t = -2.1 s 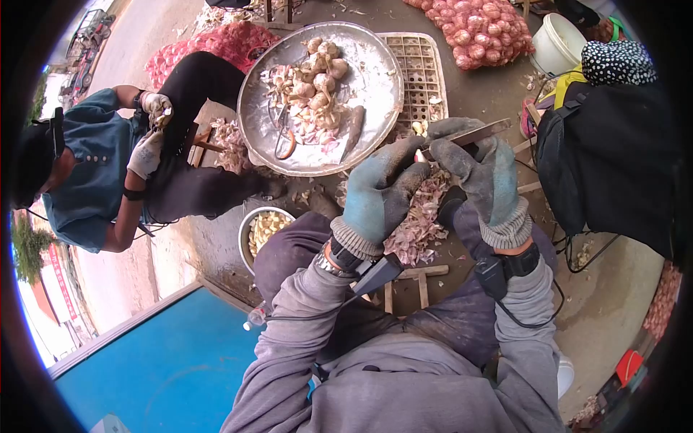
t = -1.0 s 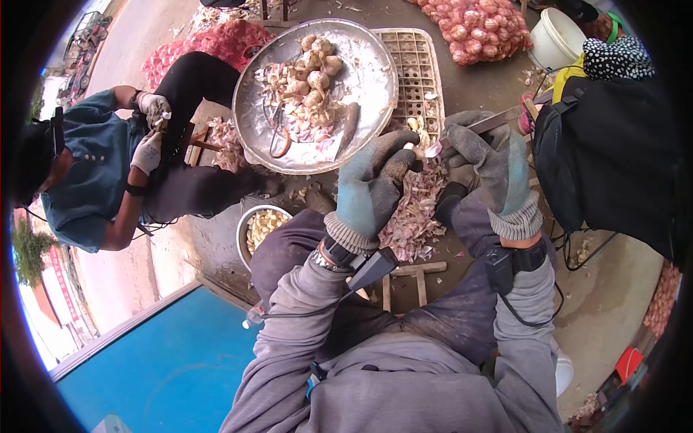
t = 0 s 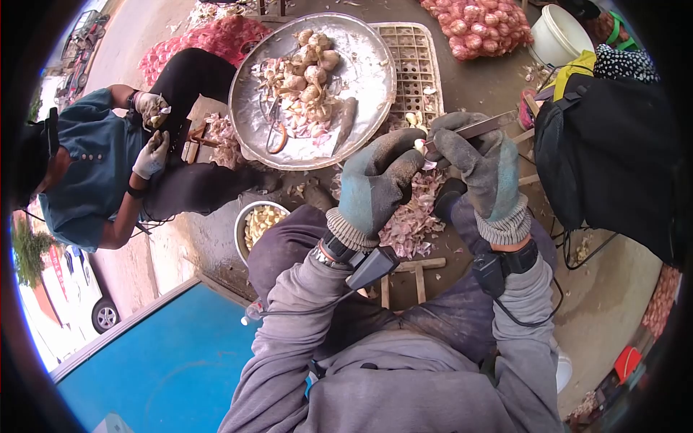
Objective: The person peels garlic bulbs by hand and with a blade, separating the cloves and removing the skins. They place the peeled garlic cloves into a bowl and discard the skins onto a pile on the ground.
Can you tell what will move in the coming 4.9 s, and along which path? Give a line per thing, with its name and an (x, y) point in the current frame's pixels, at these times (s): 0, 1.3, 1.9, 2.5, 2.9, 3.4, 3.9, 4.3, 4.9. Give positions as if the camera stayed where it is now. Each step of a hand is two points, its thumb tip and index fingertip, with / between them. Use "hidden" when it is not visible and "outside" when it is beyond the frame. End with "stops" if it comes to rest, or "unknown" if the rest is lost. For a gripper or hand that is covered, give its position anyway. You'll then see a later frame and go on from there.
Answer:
small metal blade: (474, 130) (471, 131) (445, 159) (416, 193) (405, 203) (453, 265) (428, 291) (434, 294) (439, 318)
garlic clove: (420, 146) (419, 151) (390, 130) (209, 225) hidden hidden hidden hidden hidden
garlic clove: hidden hidden hidden hidden hidden hidden (257, 311) (300, 316) (372, 318)
left hand: (419, 157)/(419, 139) (421, 160)/(418, 134) (384, 134)/(402, 127) (206, 233)/(217, 212) (262, 283)/(263, 275) (228, 283)/(238, 278) (250, 316)/(254, 294) (273, 322)/(283, 303) (377, 327)/(368, 294)
right hand: (445, 137)/(438, 126) (443, 139)/(434, 130) (420, 191)/(420, 186) (409, 213)/(406, 204) (396, 227)/(393, 216) (433, 281)/(428, 261) (412, 304)/(407, 287) (417, 308)/(411, 290) (414, 338)/(402, 312)

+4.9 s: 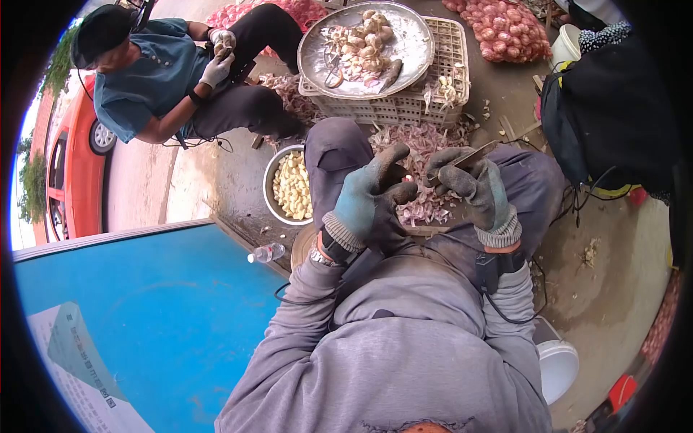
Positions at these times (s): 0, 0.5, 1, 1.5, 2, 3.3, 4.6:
small metal blade: (468, 158) (459, 165) (475, 168) (478, 166) (483, 171) (483, 170) (469, 176)
garlic clove: (406, 179) (420, 187) (431, 186) (428, 182) (427, 182) (428, 185) (415, 174)
left hand: (410, 189)/(405, 153) (417, 197)/(418, 154) (432, 197)/(432, 173) (433, 195)/(437, 174) (426, 192)/(434, 175) (427, 190)/(432, 176) (416, 182)/(422, 165)
right hand: (449, 170)/(435, 163) (439, 178)/(427, 172) (447, 178)/(443, 172) (459, 170)/(446, 168) (456, 178)/(453, 166) (459, 176)/(453, 172) (447, 188)/(438, 189)

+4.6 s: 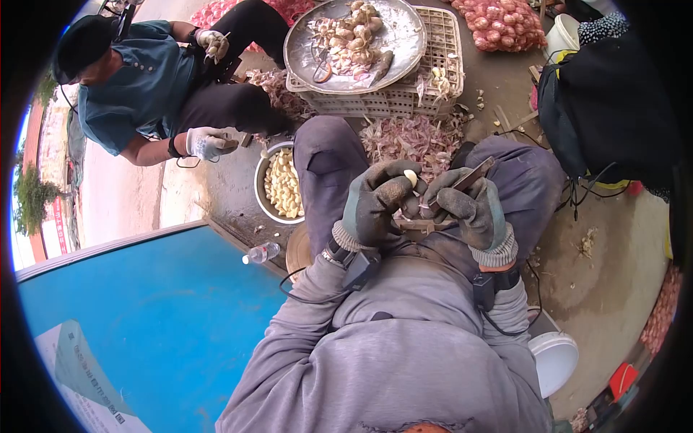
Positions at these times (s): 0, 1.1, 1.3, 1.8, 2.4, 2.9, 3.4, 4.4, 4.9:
small metal blade: (468, 180) (440, 148) (446, 116) (451, 74) hidden hidden hidden hidden hidden
garlic bulb with stalk: (375, 24) (375, 24) (375, 24) (375, 24) (375, 24) (375, 24) (370, 13) (293, 3) (294, 2)
left hand: (411, 187)/(417, 168) (221, 162)/(229, 149) (195, 92)/(211, 68) (273, 13)/(286, 3) (253, 24)/(266, 14) (265, 20)/(279, 10) (271, 17)/(289, 11) (294, 3)/outside (294, 1)/outside
right hand: (445, 194)/(434, 193) (424, 161)/(421, 162) (431, 130)/(429, 130) (447, 87)/(452, 87) (422, 51)/(428, 56) (373, 19)/(379, 15) (374, 6)/(379, 7) (381, 68)/(375, 67) (371, 53)/(370, 49)

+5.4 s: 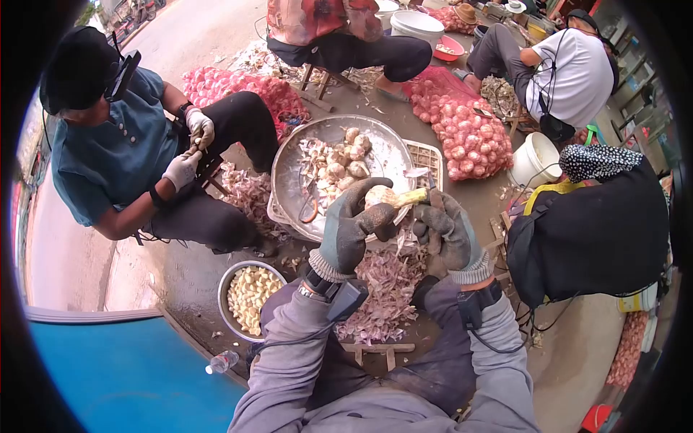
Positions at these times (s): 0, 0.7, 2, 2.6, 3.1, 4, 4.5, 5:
small metal blade: hidden (453, 199) (438, 229) (441, 227) hidden hidden hidden hidden
garlic bulb with stalk: (382, 200) (410, 208) (418, 219) (426, 222) (430, 227) (428, 236) (422, 221) (433, 237)
left hand: (389, 208)/(390, 189) (408, 201)/(414, 194) (414, 209)/(418, 205) (427, 210)/(430, 210) (426, 214)/(437, 216) (421, 219)/(435, 226) (422, 207)/(431, 215) (420, 212)/(439, 232)
right hand: (430, 209)/(417, 199) (463, 209)/(444, 215) (454, 226)/(440, 235) (450, 228)/(441, 238) (451, 232)/(442, 240) (449, 235)/(436, 244) (408, 299)/(415, 288) (460, 230)/(456, 221)

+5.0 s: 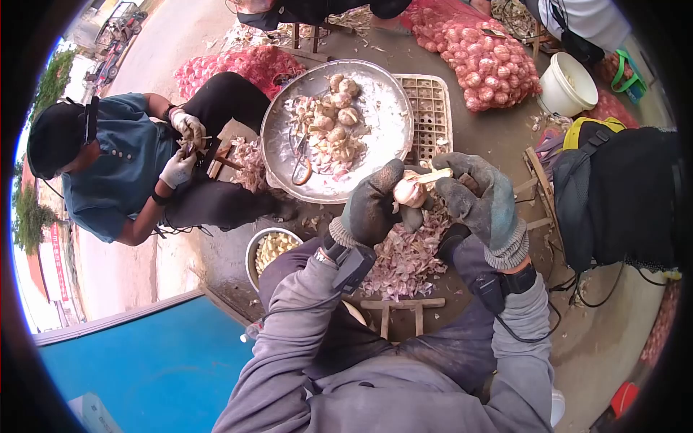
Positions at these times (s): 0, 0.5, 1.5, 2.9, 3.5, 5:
garlic bulb with stalk: (410, 191) (406, 178) (414, 190) (430, 200) (433, 202) (405, 186)
left hand: (389, 161)/(425, 182) (387, 161)/(421, 168) (396, 169)/(421, 183) (412, 184)/(440, 180) (418, 190)/(447, 181) (396, 183)/(414, 156)
right hand: (442, 180)/(440, 167) (450, 178)/(442, 171) (436, 189)/(432, 190) (444, 192)/(441, 171) (455, 187)/(444, 183) (447, 184)/(446, 168)

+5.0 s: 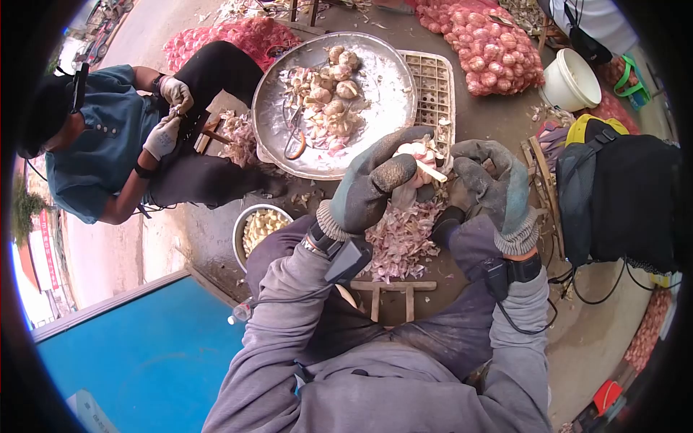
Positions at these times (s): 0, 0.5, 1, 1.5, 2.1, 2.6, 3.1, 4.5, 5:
garlic bulb with stalk: (417, 163) (457, 172) (446, 193) (432, 159) (428, 156) (424, 156) (426, 161) (431, 161) (433, 170)
left hand: (409, 158)/(426, 131) (451, 193)/(461, 157) (440, 181)/(451, 163) (429, 156)/(436, 132) (423, 148)/(429, 129) (426, 153)/(428, 132) (428, 163)/(430, 141) (430, 162)/(435, 135) (429, 166)/(439, 147)
right hand: (459, 164)/(457, 148) (487, 161)/(477, 155) (476, 179)/(463, 172) (488, 154)/(474, 150) (452, 174)/(439, 180) (449, 172)/(439, 182) (451, 170)/(433, 186) (459, 181)/(450, 193) (458, 183)/(447, 202)

